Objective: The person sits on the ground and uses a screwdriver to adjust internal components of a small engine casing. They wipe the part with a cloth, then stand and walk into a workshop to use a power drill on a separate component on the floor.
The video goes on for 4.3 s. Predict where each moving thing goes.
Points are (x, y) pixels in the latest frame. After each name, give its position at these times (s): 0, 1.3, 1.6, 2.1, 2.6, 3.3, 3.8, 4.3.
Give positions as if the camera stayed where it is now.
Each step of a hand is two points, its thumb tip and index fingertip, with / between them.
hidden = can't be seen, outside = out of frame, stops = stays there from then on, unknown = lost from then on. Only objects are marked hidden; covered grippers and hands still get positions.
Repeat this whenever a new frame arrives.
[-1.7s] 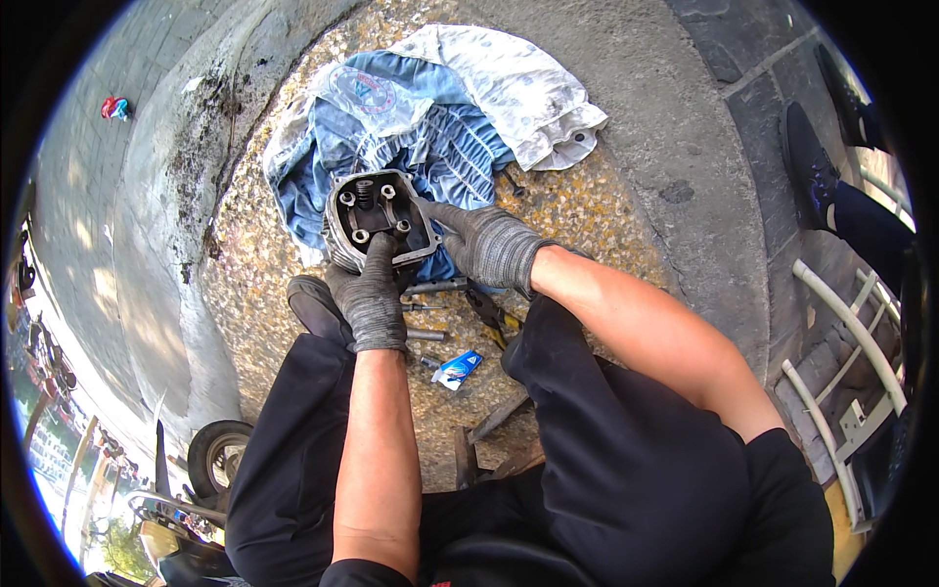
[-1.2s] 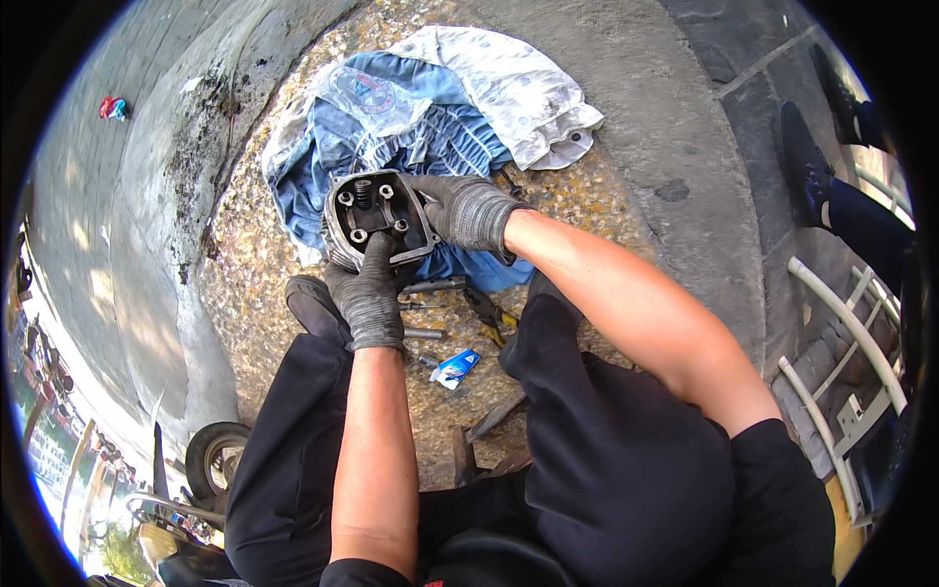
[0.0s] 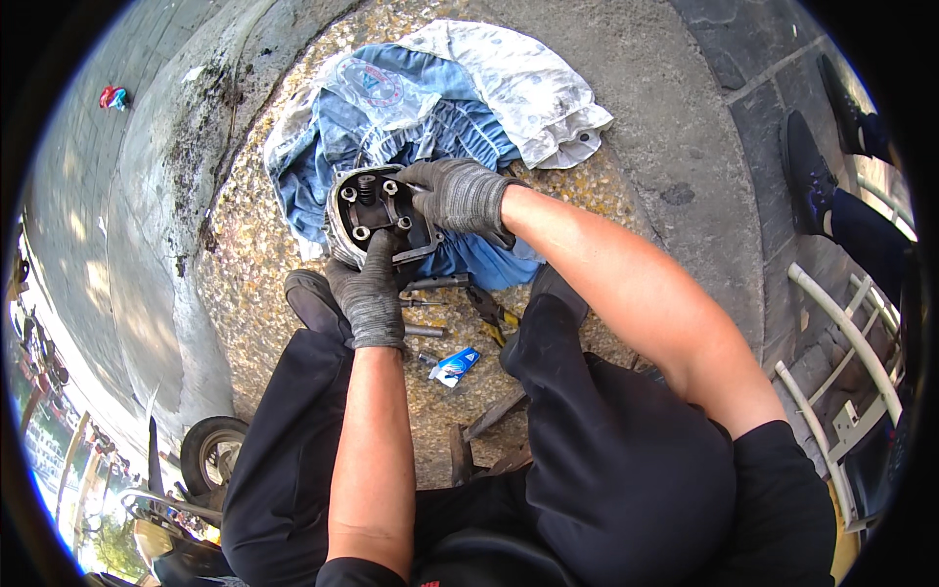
metal engine cylinder head: (379, 216) (334, 172) (340, 151) (335, 136) (337, 159) (354, 169) (368, 165) (354, 184)
blue and white cloth: (436, 125) (399, 146) (415, 157) (410, 183) (410, 186) (419, 185) (438, 198) (409, 139)
left hand: (382, 232)/(359, 230) (349, 210)/(286, 169) (345, 190)/(292, 136) (328, 178)/(287, 134) (369, 187)/(288, 157) (347, 179)/(300, 155) (407, 205)/(322, 150) (304, 191)/(310, 186)
right hand: (413, 202)/(398, 177) (420, 122)/(411, 80) (405, 115)/(404, 87) (391, 187)/(395, 186) (396, 98)/(392, 102) (403, 151)/(402, 122) (417, 140)/(407, 136) (395, 225)/(390, 201)

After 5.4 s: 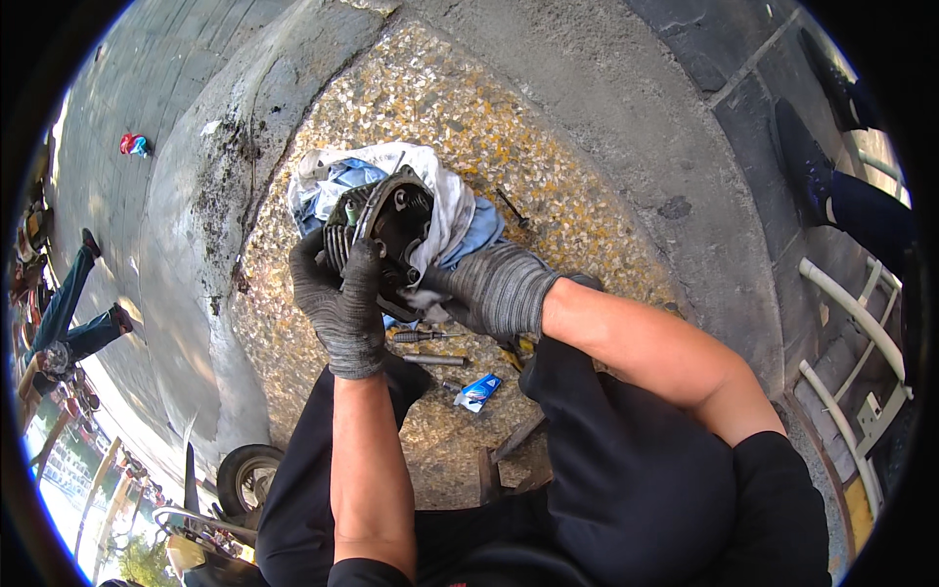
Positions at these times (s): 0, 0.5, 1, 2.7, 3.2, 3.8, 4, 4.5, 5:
metal engine cylinder head: (383, 238) (400, 230) (397, 237) (424, 257) (424, 264) (404, 261) (405, 260) (379, 267) (392, 260)
blue and white cloth: (433, 198) (421, 175) (438, 184) (418, 186) (420, 190) (423, 177) (426, 174) (441, 184) (421, 175)
left hand: (368, 246)/(336, 227) (391, 235)/(355, 208) (368, 239)/(341, 226) (403, 250)/(380, 230) (389, 259)/(384, 237) (405, 272)/(371, 234) (381, 268)/(366, 240) (343, 276)/(332, 253) (381, 278)/(347, 244)
right hand: (447, 301)/(426, 282) (431, 299)/(417, 273) (448, 298)/(425, 276) (463, 364)/(429, 334) (456, 386)/(416, 349) (427, 239)/(431, 201) (445, 254)/(446, 241) (508, 244)/(503, 201) (440, 252)/(423, 219)

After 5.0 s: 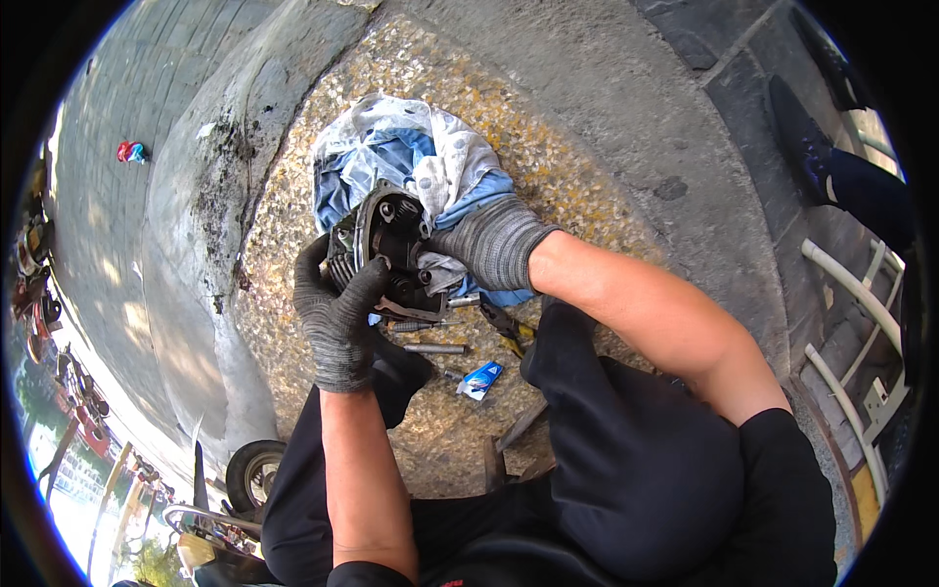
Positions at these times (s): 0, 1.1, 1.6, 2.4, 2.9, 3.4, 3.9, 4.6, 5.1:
metal engine cylinder head: (384, 249) (366, 256) (375, 260) (374, 247) (386, 248) (366, 261) (363, 257) (332, 285) (361, 275)
blue and white cloth: (411, 164) (407, 170) (402, 169) (397, 161) (403, 166) (406, 169) (409, 169) (384, 206) (336, 216)
left hand: (373, 267)/(340, 236) (319, 307)/(340, 282) (340, 303)/(354, 272) (339, 279)/(361, 248) (348, 274)/(376, 246) (360, 267)/(370, 241) (362, 281)/(368, 248) (315, 296)/(341, 273) (344, 274)/(364, 256)
right hand: (433, 240)/(415, 208) (435, 326)/(387, 261) (436, 317)/(404, 284) (391, 279)/(400, 240) (408, 298)/(421, 250) (401, 315)/(389, 224) (406, 308)/(399, 216) (508, 299)/(508, 248) (398, 279)/(412, 250)

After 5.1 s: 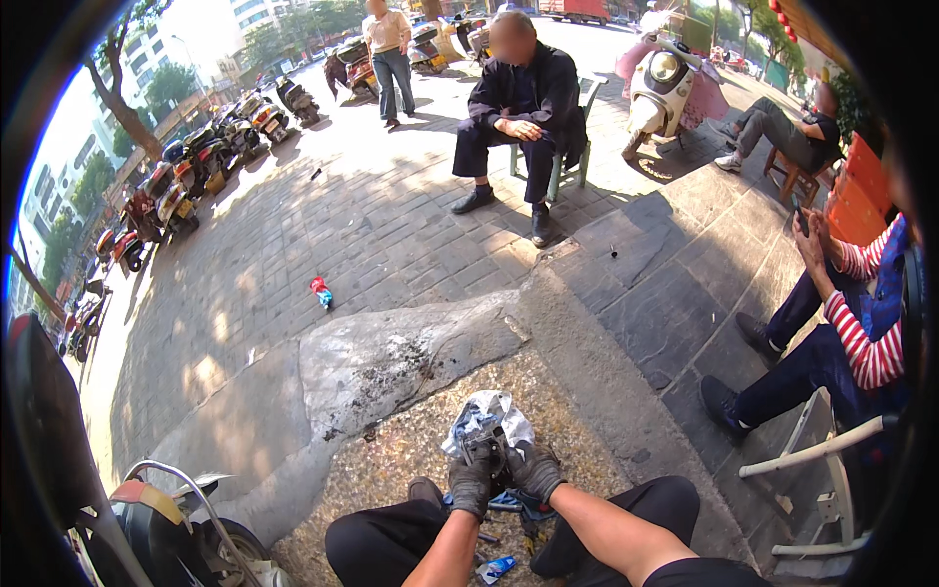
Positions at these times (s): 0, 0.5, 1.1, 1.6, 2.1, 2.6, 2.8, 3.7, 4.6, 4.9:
metal engine cylinder head: (484, 452) (497, 459) (504, 470) (501, 431) (524, 456) (531, 470) (525, 471) (504, 477) (433, 463) (434, 476)
blue and white cloth: (491, 420) (488, 421) (496, 424) (442, 457) stops
black and red utility knife: (543, 491) (543, 491) (543, 491) hidden hidden hidden hidden hidden (513, 490) (513, 498)
left hand: (484, 443)/(485, 448) (502, 452)/(504, 460) (501, 475)/(504, 480) (509, 456)/(502, 453) (544, 496)/(515, 475) (533, 492)/(487, 440) (485, 452)/(463, 436) (458, 449)/(472, 445) (420, 465)/(422, 452) (417, 477)/(408, 464)
right hand: (506, 455)/(511, 452) (510, 440)/(509, 424) (532, 446)/(546, 431) (536, 401)/(503, 393) (558, 400)/(506, 411) (569, 417)/(508, 428) (559, 409)/(494, 412) (522, 415)/(497, 427) (512, 497)/(525, 494) (527, 512)/(528, 497)

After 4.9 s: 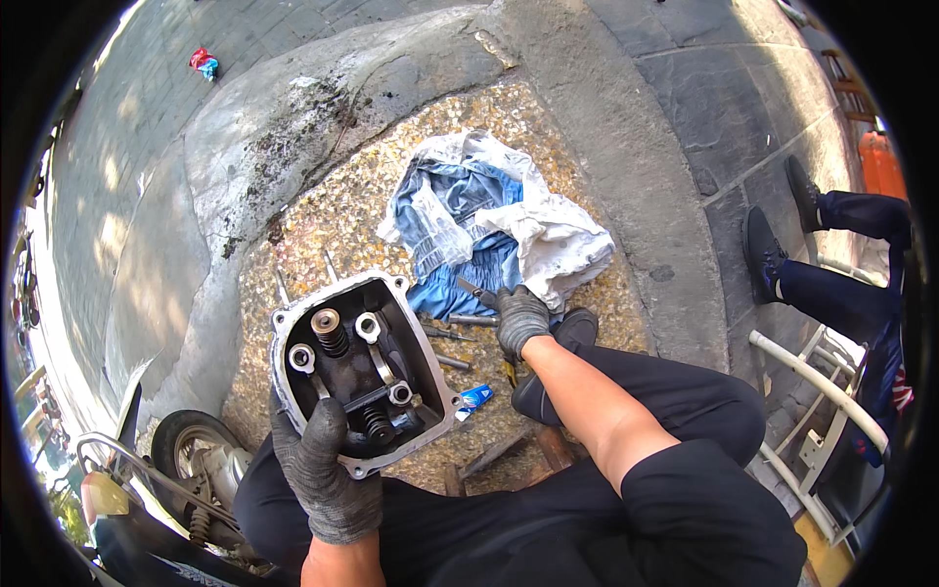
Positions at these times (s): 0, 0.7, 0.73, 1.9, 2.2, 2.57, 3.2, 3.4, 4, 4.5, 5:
metal engine cylinder head: (362, 373) (389, 379) (392, 379) (492, 317) (488, 308) (456, 311) stops
blue and white cloth: (491, 223) (477, 226) (478, 227) (523, 231) stops
black and red utility knife: (484, 296) (519, 221) (528, 226) (628, 350) (628, 317) (547, 313) (509, 313) (508, 312) (507, 309) stops
left hand: (327, 404)/(310, 344) (358, 408)/(336, 339) (361, 405)/(339, 338) (477, 315)/(462, 288) (474, 298)/(473, 279) (435, 290)/(419, 287) stops
right hand: (504, 322)/(505, 297) (545, 256)/(530, 211) (553, 265)/(538, 218) (635, 337)/(631, 351) (640, 313)/(625, 306) (563, 331)/(550, 293) (533, 342)/(515, 308) (532, 343)/(513, 309) (531, 340)/(513, 308) stops

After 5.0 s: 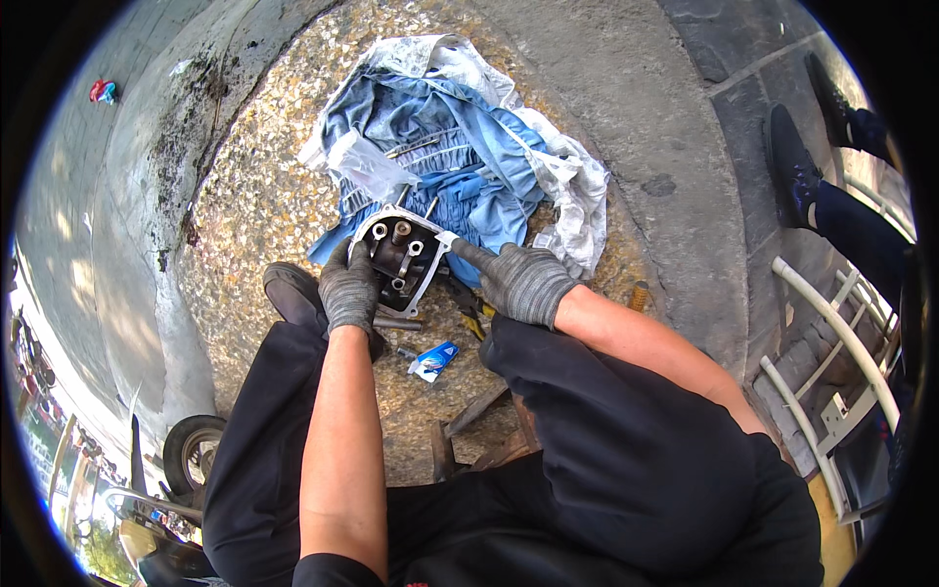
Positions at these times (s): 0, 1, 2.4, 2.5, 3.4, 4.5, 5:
black and red utility knife: (455, 244) (452, 238) (454, 238) (455, 238) (449, 234) (434, 228) (433, 226)
right hand: (487, 282)/(459, 245) (486, 278)/(457, 240) (488, 278)/(461, 238) (488, 277)/(461, 238) (484, 275)/(456, 236) (474, 266)/(444, 231) (471, 263)/(441, 229)

